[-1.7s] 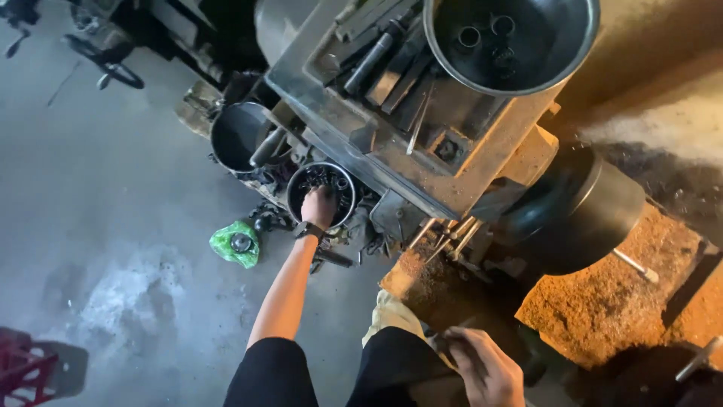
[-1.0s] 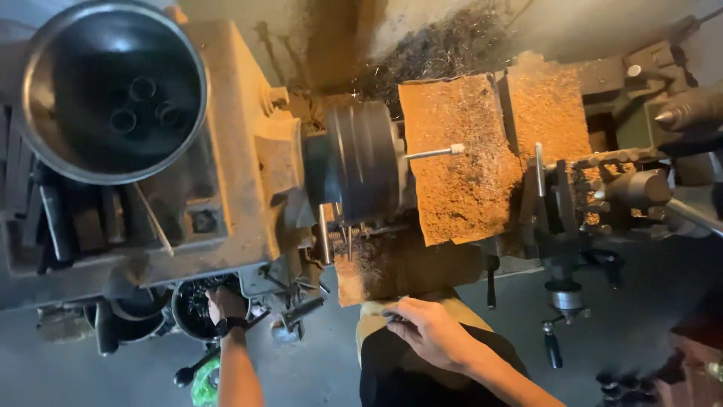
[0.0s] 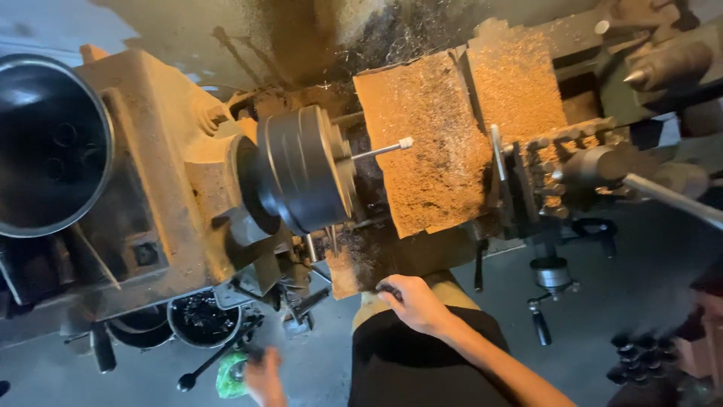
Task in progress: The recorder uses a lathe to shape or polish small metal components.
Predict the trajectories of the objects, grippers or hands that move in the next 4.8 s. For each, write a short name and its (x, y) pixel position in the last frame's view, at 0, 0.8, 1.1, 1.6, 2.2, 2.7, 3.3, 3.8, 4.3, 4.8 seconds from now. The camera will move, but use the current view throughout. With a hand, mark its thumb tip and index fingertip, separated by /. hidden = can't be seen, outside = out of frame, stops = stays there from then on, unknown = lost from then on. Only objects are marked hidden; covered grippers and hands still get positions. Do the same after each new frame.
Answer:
small metal ring: hidden (433, 146) (407, 143) stops
left hand: (264, 349)/(264, 350) (425, 177)/(398, 148) (408, 160)/(398, 127) (402, 146)/(396, 131) stops
right hand: (381, 304)/(379, 295) (437, 151)/(431, 144) (412, 144)/(405, 140) (405, 145)/(398, 144) stops

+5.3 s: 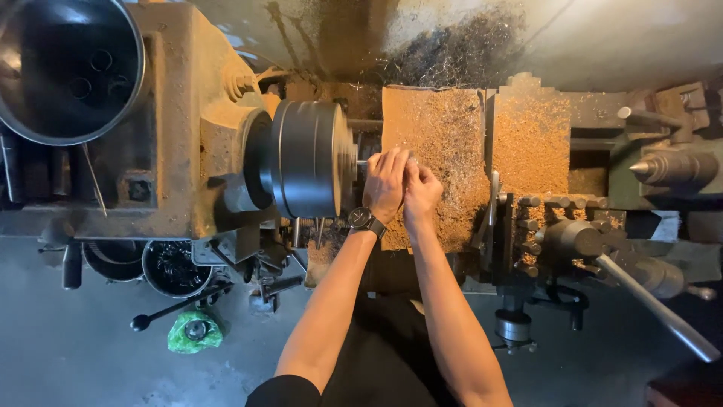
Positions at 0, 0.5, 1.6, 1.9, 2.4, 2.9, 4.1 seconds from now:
small metal ring: hidden hidden hidden (452, 184) (435, 209) (431, 208) (414, 160)
left hand: (407, 166)/(408, 153) (405, 163)/(406, 149) (408, 166)/(409, 149) (423, 223)/(430, 205) (414, 207)/(426, 212) (422, 212)/(425, 209) (411, 164)/(410, 149)
right hand: (411, 161)/(403, 161) (411, 161)/(404, 168) (415, 157)/(405, 163) (449, 183)/(454, 173) (430, 220)/(444, 200) (425, 217)/(432, 199) (416, 163)/(409, 160)

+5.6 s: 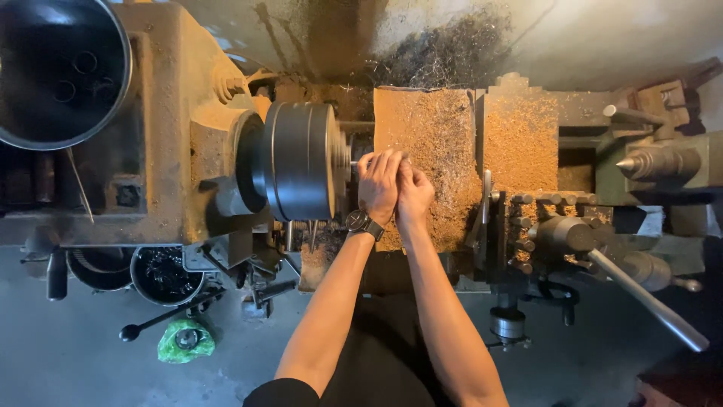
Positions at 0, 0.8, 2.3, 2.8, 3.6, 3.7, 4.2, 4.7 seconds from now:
small metal ring: hidden hidden hidden hidden (434, 231) (429, 241) (367, 263) hidden
left hand: (399, 162)/(400, 149) (399, 163)/(402, 150) (397, 164)/(400, 148) (398, 163)/(400, 150) (409, 247)/(408, 231) (406, 251)/(408, 238) (349, 276)/(348, 262) (14, 144)/outside
right hand: (408, 162)/(400, 166) (408, 162)/(398, 168) (406, 161)/(396, 166) (410, 158)/(399, 166) (433, 237)/(446, 216) (424, 249)/(439, 230) (373, 286)/(380, 257) (342, 294)/(338, 274)

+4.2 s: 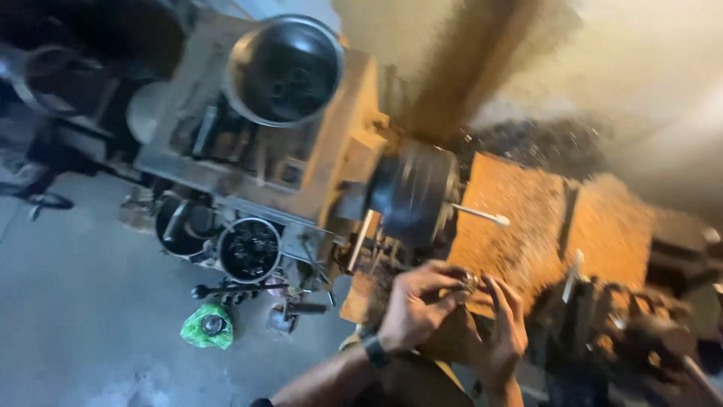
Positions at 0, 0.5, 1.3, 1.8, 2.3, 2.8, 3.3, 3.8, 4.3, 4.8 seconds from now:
small metal ring: hidden hidden hidden hidden (259, 286) (476, 309) (501, 227) (505, 217) stops
left hand: (454, 287)/(458, 274) (266, 109)/(246, 96) (263, 250)/(265, 240) (263, 245)/(260, 246) (268, 277)/(264, 283) (467, 308)/(463, 317) (493, 236)/(497, 203) (494, 219)/(507, 207) (502, 217)/(501, 205) (500, 217)/(500, 204)
right hand: (466, 306)/(484, 280) (434, 304)/(438, 284) (342, 312)/(344, 306) (346, 313)/(348, 304) (373, 316)/(375, 308) (467, 324)/(470, 304) (513, 227)/(517, 218) (496, 222)/(502, 215) (503, 219)/(495, 213) (496, 223)/(489, 218)

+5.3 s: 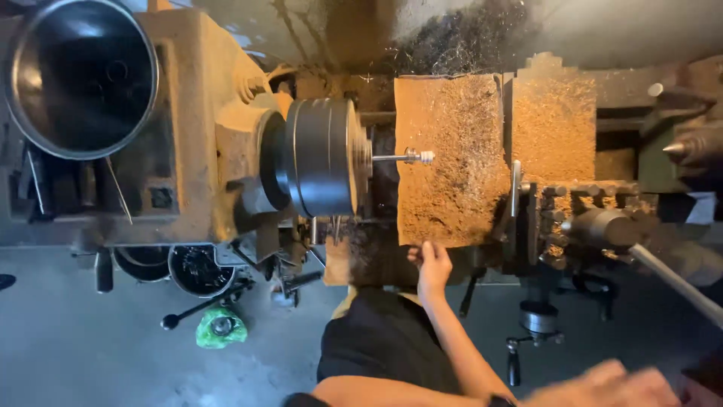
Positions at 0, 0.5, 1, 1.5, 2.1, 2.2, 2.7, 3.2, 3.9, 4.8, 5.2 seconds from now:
small metal ring: (410, 155) (410, 155) (410, 155) (410, 155) (410, 155) (410, 155) (413, 160) (462, 158) (430, 154) (447, 187) (453, 199)
left hand: (513, 289)/(519, 265) (574, 392)/(577, 377) outside/(590, 392) outside (347, 307)/(348, 296) (343, 300)/(343, 291) (405, 314)/(405, 303) (437, 201)/(444, 171) (425, 159)/(426, 146) (437, 162)/(431, 147) (543, 363)/(544, 357)
right hand: (433, 240)/(432, 234) (430, 253)/(424, 252) (438, 253)/(432, 252) (444, 253)/(437, 252) (445, 252)/(440, 250) (446, 232)/(441, 230) (415, 161)/(414, 159) (463, 160)/(457, 162) (427, 157)/(420, 154) (437, 154)/(426, 152) (470, 199)/(458, 199)

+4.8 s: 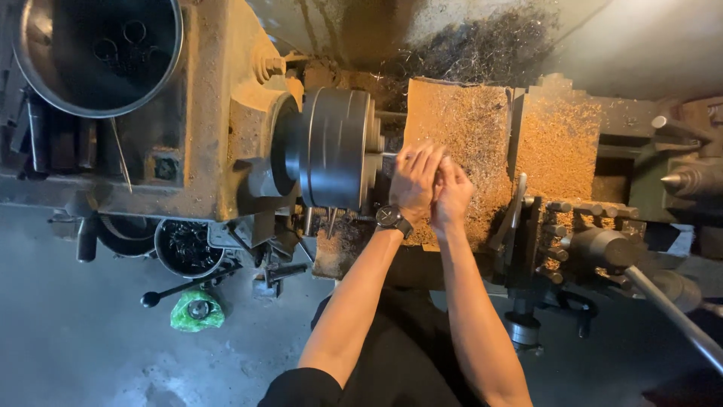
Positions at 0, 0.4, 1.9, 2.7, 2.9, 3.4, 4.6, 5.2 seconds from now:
small metal ring: (450, 193) (454, 205) hidden (440, 245) (443, 243) (451, 227) hidden hidden
left hand: (447, 166)/(443, 151) (526, 374)/(528, 368) unknown
right hand: (447, 159)/(435, 156) (471, 208)/(459, 206) (395, 328)/(396, 299) (432, 253)/(444, 239) (435, 250)/(445, 236) (448, 233)/(452, 222) (442, 157)/(434, 154) (443, 159)/(434, 155)

